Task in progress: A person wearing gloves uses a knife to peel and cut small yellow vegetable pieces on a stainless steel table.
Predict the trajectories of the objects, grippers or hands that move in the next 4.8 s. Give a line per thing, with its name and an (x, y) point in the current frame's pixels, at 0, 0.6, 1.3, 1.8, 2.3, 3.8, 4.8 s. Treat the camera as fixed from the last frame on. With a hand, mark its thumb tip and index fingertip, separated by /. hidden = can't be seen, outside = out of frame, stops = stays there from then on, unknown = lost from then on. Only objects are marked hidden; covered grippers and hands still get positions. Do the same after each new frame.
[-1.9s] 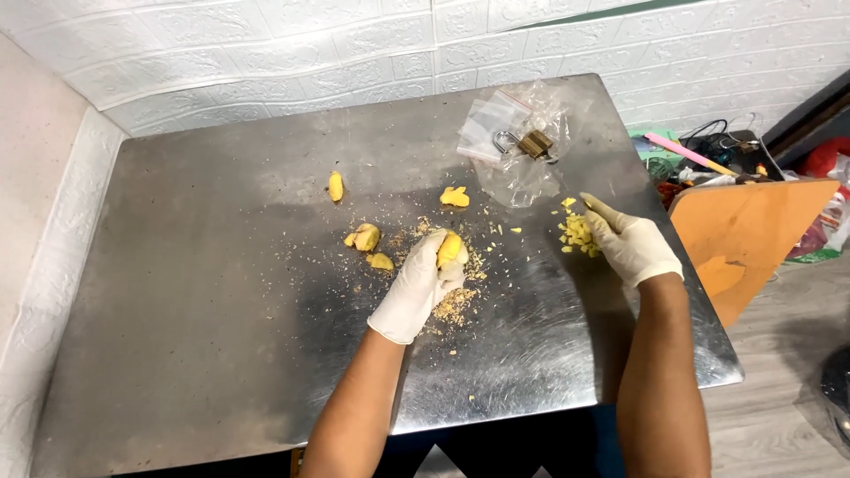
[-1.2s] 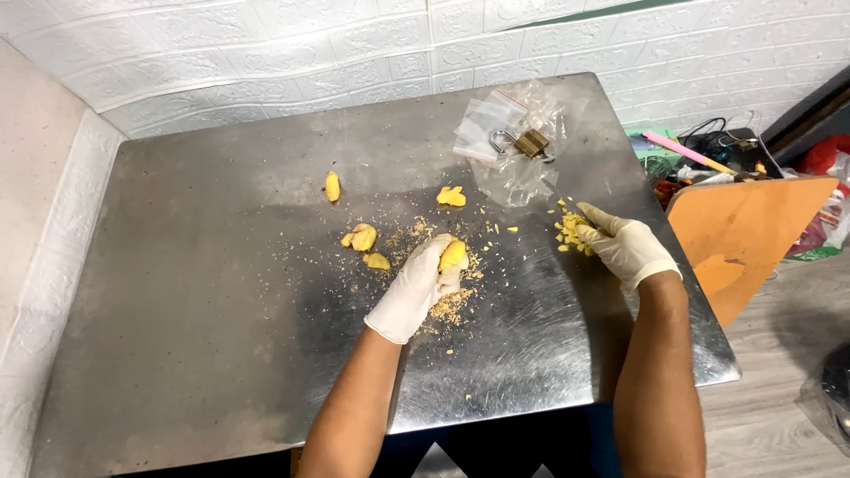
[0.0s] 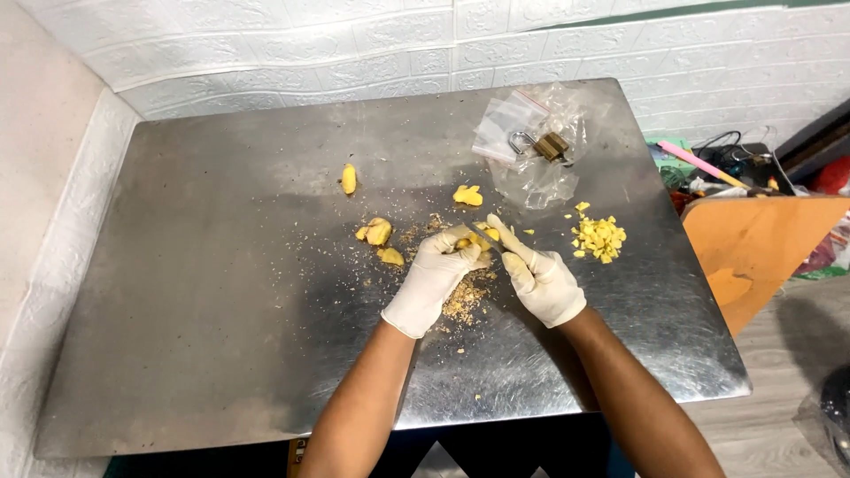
small knife with orange handle: (491, 243) (492, 242) (496, 238) (508, 237) (585, 200) (473, 252) (469, 252)
peeled yellow ginger piece: (477, 240) (473, 240) (480, 235) (490, 243) (457, 219) (462, 242) (453, 243)
left hand: (480, 241)/(485, 233) (488, 243)/(478, 236) (487, 238)/(477, 224) (493, 243)/(490, 230) (453, 215)/(460, 208) (450, 227)/(466, 234) (434, 219)/(465, 240)
right hand: (511, 260)/(504, 230) (506, 259)/(503, 231) (504, 249)/(492, 238) (509, 243)/(509, 221) (592, 223)/(593, 200) (489, 269)/(483, 221) (483, 266)/(472, 233)

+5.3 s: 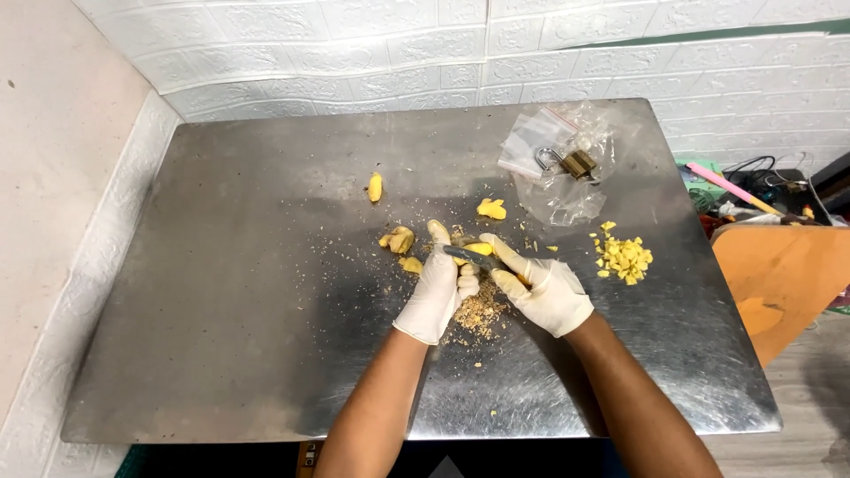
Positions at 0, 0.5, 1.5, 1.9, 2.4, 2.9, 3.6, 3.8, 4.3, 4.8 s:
small knife with orange handle: (483, 262) (480, 267) (473, 263) (474, 257) (471, 260) (479, 264) (503, 258) (549, 221) (610, 217) (614, 236)
peeled yellow ginger piece: (474, 252) (472, 256) (471, 254) (474, 252) (471, 256) (475, 268) (478, 257) (455, 245) (449, 242) (458, 246)
left hand: (430, 221)/(486, 246) (448, 218)/(486, 249) (454, 241)/(478, 251) (462, 237)/(487, 255) (448, 242)/(476, 253) (455, 252)/(475, 275) (462, 238)/(494, 250) (440, 230)/(474, 235) (432, 224)/(465, 230) (441, 224)/(470, 237)
right hand: (497, 275)/(489, 242) (495, 281)/(489, 245) (491, 281)/(491, 250) (489, 278)/(493, 247) (485, 283)/(492, 255) (491, 282)/(494, 249) (512, 261)/(499, 237) (561, 239)/(552, 216) (622, 256)/(621, 213) (615, 258)/(616, 223)

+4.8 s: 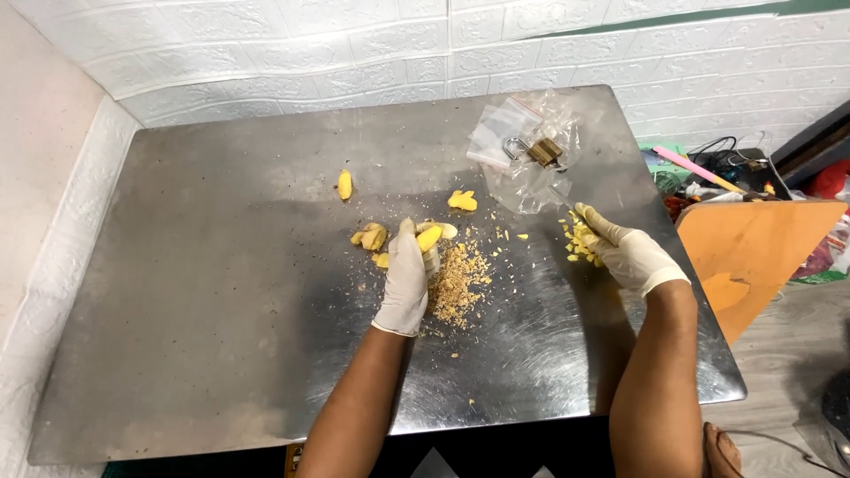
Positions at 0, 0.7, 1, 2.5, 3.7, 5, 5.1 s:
small knife with orange handle: (579, 220) (499, 245) (471, 261) (467, 259) (466, 244) (478, 251) (486, 241)
peeled yellow ginger piece: (428, 239) (454, 248) (461, 253) (455, 254) (461, 251) (454, 250) (452, 247)
left hand: (410, 218)/(439, 229) (420, 224)/(475, 240) (426, 228)/(474, 249) (430, 238)/(451, 252) (435, 247)/(447, 255) (427, 226)/(449, 245) (422, 227)/(446, 242)
right hand: (581, 242)/(581, 208) (499, 259)/(493, 208) (484, 272)/(469, 234) (470, 264)/(466, 234) (474, 265)/(468, 241) (480, 260)/(475, 229) (493, 254)/(483, 223)

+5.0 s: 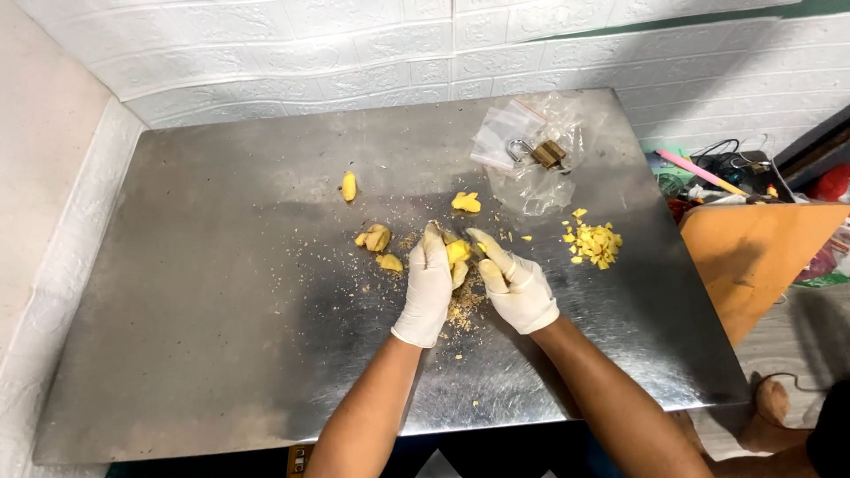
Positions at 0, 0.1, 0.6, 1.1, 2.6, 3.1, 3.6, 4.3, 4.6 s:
small knife with orange handle: (481, 252) (489, 242) (590, 191) (594, 197) (543, 205) (485, 250) stops
peeled yellow ginger piece: (457, 251) (455, 249) (448, 246) (442, 241) (442, 240) (471, 242) (473, 250) (469, 247) (466, 247)
left hand: (430, 228)/(452, 246) (425, 228)/(449, 244) (419, 223)/(445, 238) (413, 219)/(437, 235) (416, 219)/(441, 239) (460, 243)/(471, 248) (464, 243)/(476, 264) (468, 244)/(480, 250) (465, 249)/(471, 251)
right hand: (483, 261)/(478, 231) (495, 255)/(486, 225) (589, 213)/(598, 174) (596, 225)/(601, 201) (557, 231)/(585, 171) (496, 262)/(500, 208) (494, 270)/(478, 230) (485, 261)/(479, 228) (482, 262)/(477, 229)

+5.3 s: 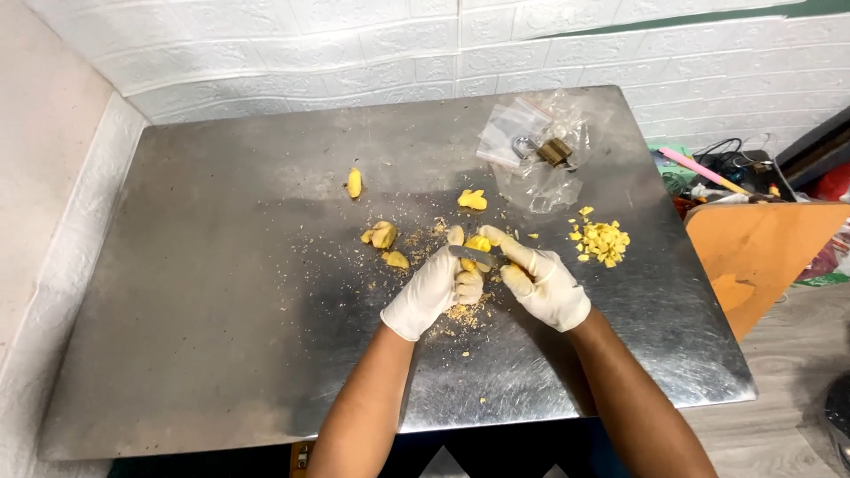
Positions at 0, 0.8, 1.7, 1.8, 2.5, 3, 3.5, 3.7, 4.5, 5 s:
small knife with orange handle: (487, 260) (478, 279) (469, 283) (467, 282) (469, 261) (473, 262) (580, 209) (590, 210) (578, 214) (536, 219)
peeled yellow ginger piece: (475, 251) (478, 266) (472, 270) (471, 270) (471, 272) (471, 272) (448, 246) (448, 246) (453, 251) (477, 242)
left hand: (462, 226)/(461, 268) (475, 242)/(485, 264) (482, 251)/(473, 267) (481, 260)/(474, 271) (472, 244)/(480, 267) (473, 250)/(472, 275) (455, 224)/(450, 261) (454, 223)/(447, 263) (457, 222)/(455, 263) (462, 223)/(480, 237)
right hand: (509, 272)/(498, 239) (494, 287)/(480, 249) (483, 292)/(474, 259) (478, 291)/(471, 258) (479, 272)/(477, 244) (486, 274)/(483, 254) (583, 228)/(578, 208) (597, 232)/(602, 202) (589, 238)/(594, 213) (542, 241)/(551, 196)

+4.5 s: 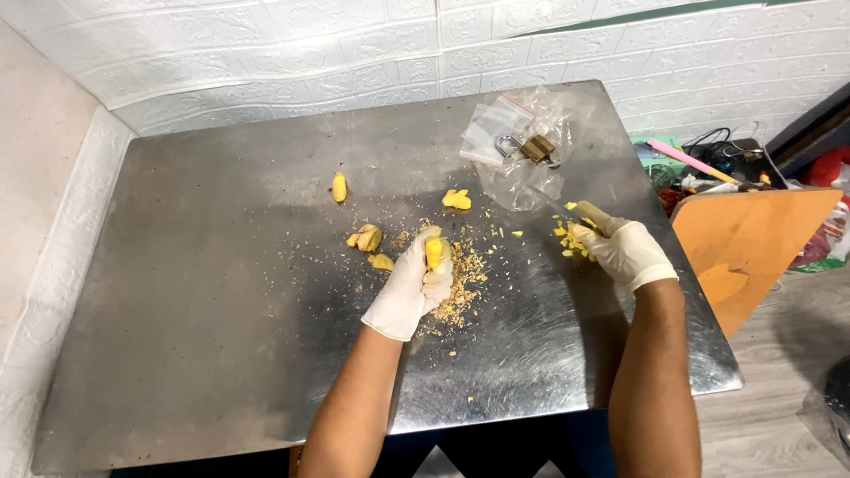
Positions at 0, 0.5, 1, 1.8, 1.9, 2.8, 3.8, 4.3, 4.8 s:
small knife with orange handle: (560, 210) (517, 217) (521, 212) (528, 220) (528, 217) (478, 244) (473, 247) (473, 252) (466, 252)
peeled yellow ginger piece: (434, 252) (459, 242) (463, 237) (454, 232) (452, 230) (455, 228) (464, 242) (463, 248) (458, 249)
left hand: (437, 223)/(436, 264) (443, 224)/(462, 237) (458, 239)/(456, 224) (455, 237)/(446, 213) (452, 237)/(443, 217) (456, 233)/(457, 214) (475, 252)/(467, 257) (474, 254)/(476, 256) (463, 255)/(465, 247)
right hand: (572, 233)/(577, 208) (523, 239)/(530, 193) (508, 240)/(527, 190) (550, 232)/(549, 171) (539, 218)/(541, 175) (496, 260)/(492, 209) (492, 264)/(481, 231) (481, 263)/(471, 233) (478, 267)/(469, 236)

